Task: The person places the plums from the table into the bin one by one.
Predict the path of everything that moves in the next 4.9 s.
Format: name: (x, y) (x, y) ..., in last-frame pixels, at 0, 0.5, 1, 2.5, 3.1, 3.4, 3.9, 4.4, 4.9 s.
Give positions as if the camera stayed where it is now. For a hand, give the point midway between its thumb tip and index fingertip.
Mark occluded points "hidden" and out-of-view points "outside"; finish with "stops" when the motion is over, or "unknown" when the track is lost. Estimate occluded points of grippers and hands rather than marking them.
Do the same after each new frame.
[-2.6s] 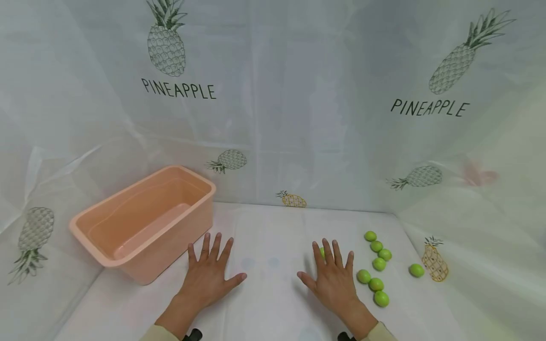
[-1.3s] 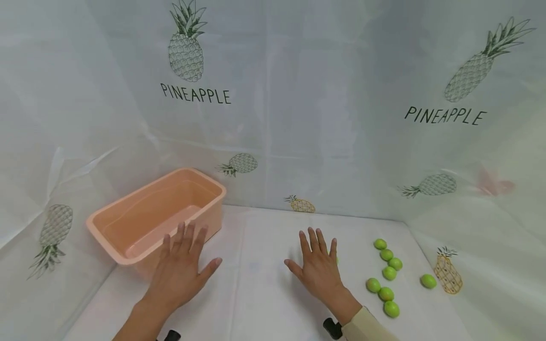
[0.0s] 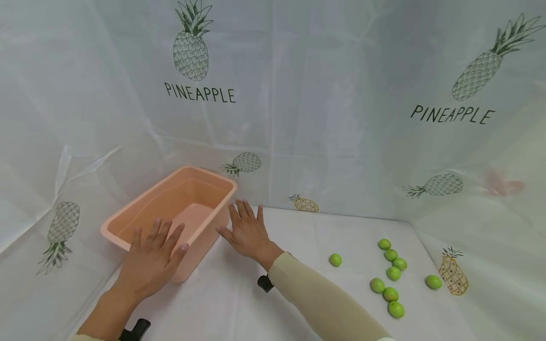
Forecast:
peach plastic bin: (171, 221) (171, 222) (179, 224) (218, 233) (251, 249) (266, 259) (281, 261) stops
left hand: (181, 239) (192, 237) (127, 209) (190, 213) (218, 235) (234, 245) (248, 246) (250, 234) (253, 232)
right hand: (223, 217) (205, 222) unknown

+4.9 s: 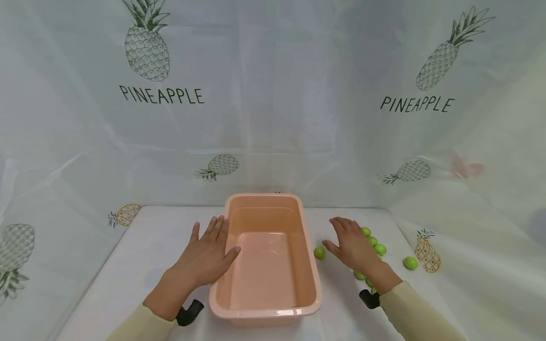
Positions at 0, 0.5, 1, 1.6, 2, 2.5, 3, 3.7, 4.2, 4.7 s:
green plum: (320, 253) (320, 253) (319, 252) (314, 210) (273, 224) (260, 236) (259, 238) (247, 229) stops
right hand: (330, 234) (323, 254) (324, 255) (320, 215) (279, 228) (266, 241) (266, 244) (265, 241) (268, 236) (308, 224)

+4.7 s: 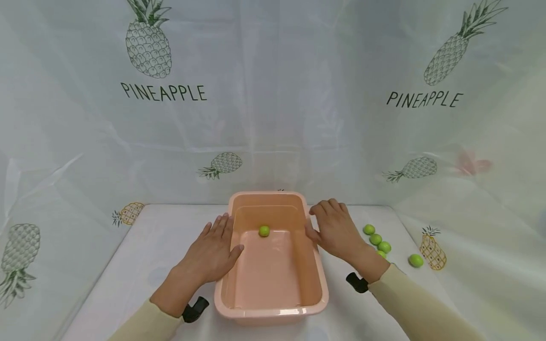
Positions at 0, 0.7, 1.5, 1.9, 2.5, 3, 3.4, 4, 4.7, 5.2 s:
green plum: (382, 291) (382, 291) (382, 291) (383, 290) (359, 278) (335, 257) (325, 230) (286, 217) (266, 225) (285, 239)
right hand: (313, 222) (377, 261) (390, 298) (390, 298) (365, 285) (344, 263) (334, 236) (293, 223) (274, 233) (275, 229)

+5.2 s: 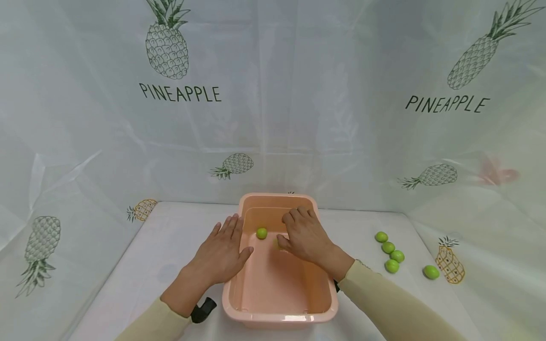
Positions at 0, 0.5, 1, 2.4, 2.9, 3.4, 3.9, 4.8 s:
green plum: (390, 288) (390, 288) (390, 288) (390, 288) (392, 289) (388, 270) (369, 255) (295, 227)
right hand: (285, 233) (287, 231) (320, 222) (396, 295) (399, 296) (393, 276) (375, 260) (300, 230)

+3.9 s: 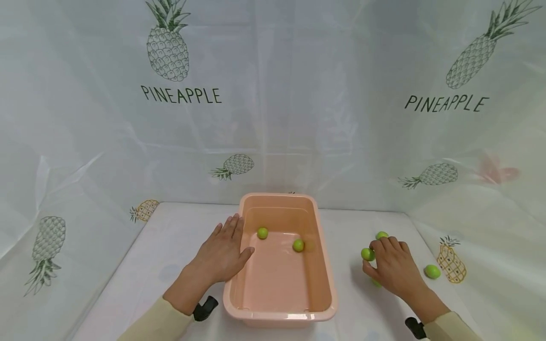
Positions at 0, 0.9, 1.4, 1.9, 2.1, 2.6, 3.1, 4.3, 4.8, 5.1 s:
green plum: (368, 254) (295, 226) (283, 229) (282, 231) (282, 231) (274, 251) stops
right hand: (375, 259) (300, 230) (287, 235) (287, 235) (288, 235) (287, 232) (288, 234) (356, 237) (380, 271) (383, 281)

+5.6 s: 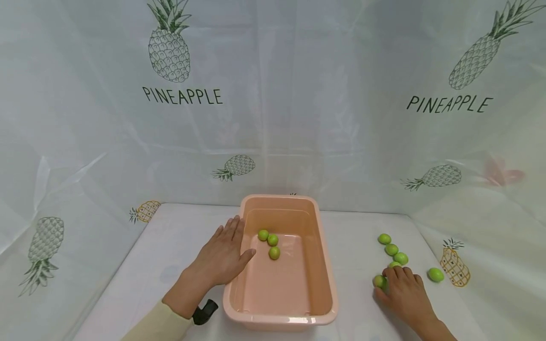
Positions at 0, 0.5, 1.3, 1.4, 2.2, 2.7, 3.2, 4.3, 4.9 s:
green plum: (380, 281) (379, 272) (362, 258) (361, 256) (345, 234) (332, 221) (307, 216) (284, 231) (285, 232)
right hand: (386, 287) (385, 276) (369, 262) (367, 260) (353, 238) (338, 224) (311, 219) (289, 235) (291, 235)

